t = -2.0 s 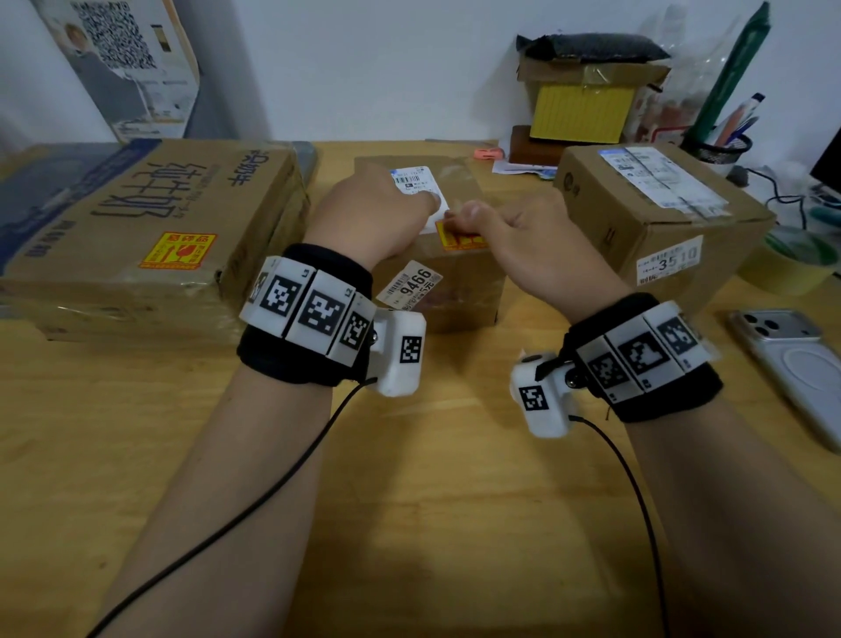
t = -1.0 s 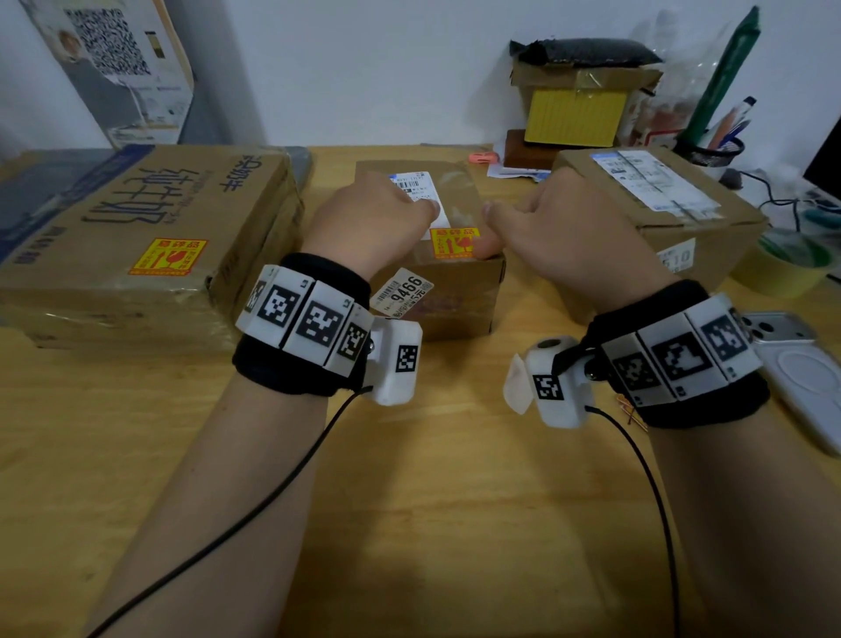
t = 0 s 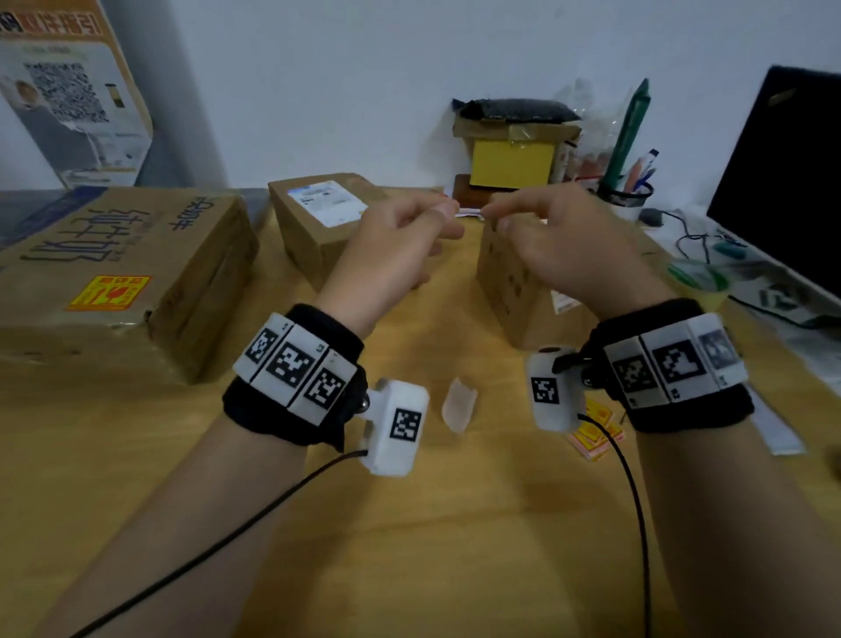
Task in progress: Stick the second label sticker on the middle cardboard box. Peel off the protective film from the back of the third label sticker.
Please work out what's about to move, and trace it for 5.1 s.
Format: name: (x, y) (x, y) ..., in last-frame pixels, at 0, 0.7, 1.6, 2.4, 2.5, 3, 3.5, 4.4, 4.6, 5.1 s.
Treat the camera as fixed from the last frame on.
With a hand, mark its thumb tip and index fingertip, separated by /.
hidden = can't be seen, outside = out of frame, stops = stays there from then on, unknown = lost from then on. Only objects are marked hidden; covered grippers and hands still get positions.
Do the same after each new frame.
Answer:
small cardboard box labeled 3510: (541, 283) (576, 235) (401, 390) (411, 341) stops
yellow and red fragile sticker: hidden hidden hidden (586, 425) (586, 425) (575, 416) (561, 368) (454, 245) (450, 239) (447, 219)
left hand: (447, 202)/(465, 206) (536, 207)/(521, 214) (403, 301)/(353, 282) (598, 330)/(631, 331) (602, 322)/(638, 325) (599, 310)/(637, 311) (590, 283)/(616, 283) (429, 242)/(434, 257) (423, 238)/(430, 250) (415, 204)/(425, 226)
right hand: (509, 213)/(480, 209) (578, 225)/(589, 207) (457, 304)/(470, 323) (579, 439)/(626, 409) (581, 440)/(621, 404) (587, 418)/(602, 400) (558, 383)/(572, 358) (458, 240)/(446, 266) (459, 229)/(441, 248) (455, 209)/(433, 221)

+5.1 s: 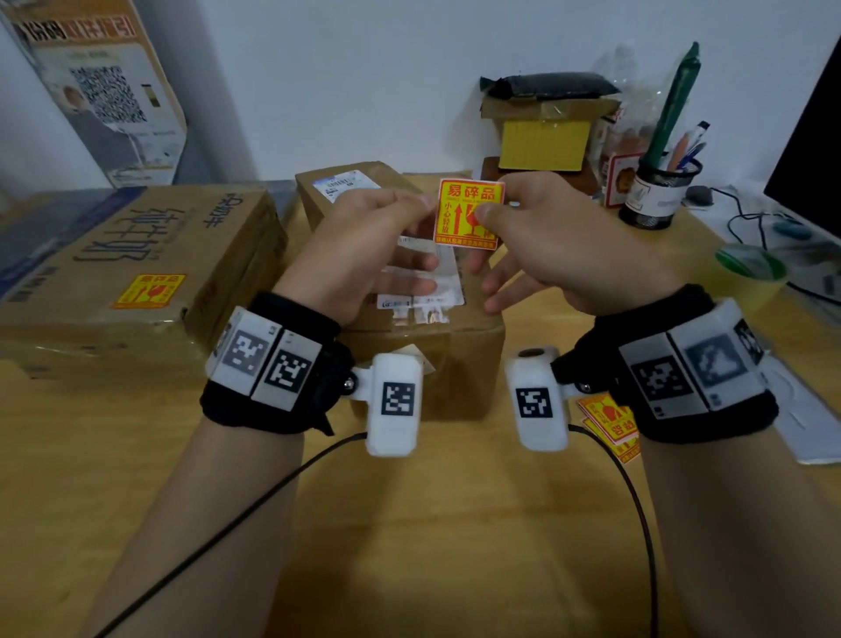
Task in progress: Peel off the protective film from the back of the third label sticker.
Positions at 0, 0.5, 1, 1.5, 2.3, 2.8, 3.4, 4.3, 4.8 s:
yellow and red fragile sticker: (469, 213) (462, 213) (463, 216) (464, 216) (463, 216) (460, 208) (467, 205) (455, 206) (469, 193)
white sticker backing film: hidden hidden hidden hidden hidden hidden hidden (451, 206) (428, 183)
left hand: (435, 199)/(445, 221) (423, 174)/(443, 196) (426, 175)/(445, 209) (424, 171)/(441, 204) (436, 185)/(437, 223) (451, 198)/(464, 236) (431, 168)/(452, 217) (438, 174)/(450, 203) (398, 170)/(405, 189)
right hand: (477, 203)/(454, 217) (469, 199)/(455, 217) (471, 203)/(457, 218) (473, 204)/(458, 219) (469, 202)/(454, 219) (463, 195)/(447, 208) (476, 190)/(455, 209) (465, 149)/(461, 194) (499, 187)/(481, 171)

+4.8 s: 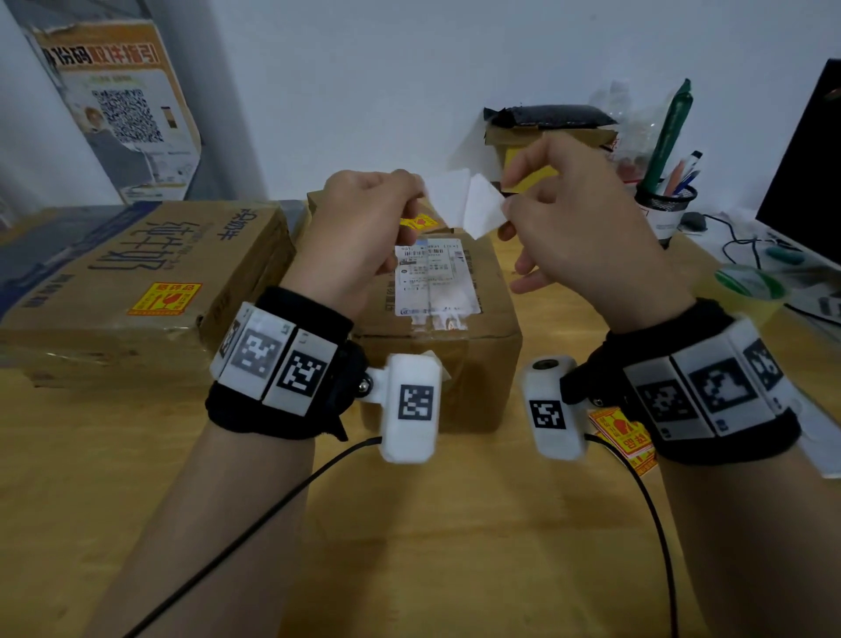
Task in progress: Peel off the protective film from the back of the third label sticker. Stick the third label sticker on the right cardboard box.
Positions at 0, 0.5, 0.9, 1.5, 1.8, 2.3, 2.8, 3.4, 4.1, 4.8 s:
yellow and red fragile sticker: (485, 207) (477, 246) (471, 242) (466, 239) (449, 193) (467, 191) (462, 262) (468, 299) (461, 303) (457, 307)
white sticker backing film: (445, 196) (329, 199) hidden hidden hidden hidden hidden hidden hidden hidden
left hand: (418, 184)/(424, 202) (308, 170)/(313, 173) (308, 193)/(326, 165) (450, 211)/(450, 227) (428, 190)/(434, 192) (425, 190)/(437, 202) (447, 215)/(430, 241) (457, 266)/(438, 279) (449, 270)/(419, 288) (443, 278)/(412, 284)
right hand: (514, 201)/(497, 185) (503, 209)/(473, 223) (490, 209)/(464, 232) (478, 165)/(477, 185) (474, 185)/(474, 233) (492, 187)/(488, 221) (483, 235)/(504, 274) (471, 266)/(509, 302) (467, 268)/(500, 305) (465, 278)/(498, 305)

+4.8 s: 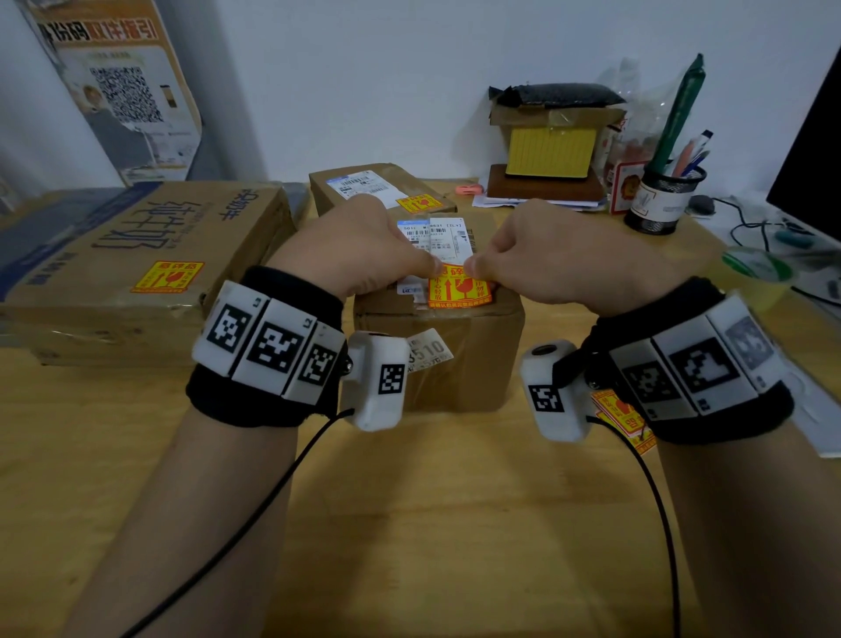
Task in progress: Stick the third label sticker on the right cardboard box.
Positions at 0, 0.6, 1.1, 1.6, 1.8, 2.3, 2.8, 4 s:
yellow and red fragile sticker: (460, 285) (459, 290) (460, 292) (460, 293) (459, 294) (451, 303) (455, 301) (459, 293)
left hand: (446, 255)/(415, 263) (449, 263)/(417, 265) (454, 274)/(421, 278) (413, 217)/(430, 237) (406, 223)/(426, 241) (429, 228)/(439, 254) (426, 224)/(435, 252) (440, 226)/(443, 250)
right hand: (469, 255)/(501, 283) (464, 265)/(499, 287) (455, 277)/(517, 274) (431, 237)/(450, 288) (434, 244)/(484, 297) (431, 252)/(467, 305) (440, 259)/(471, 292) (478, 254)/(535, 258)

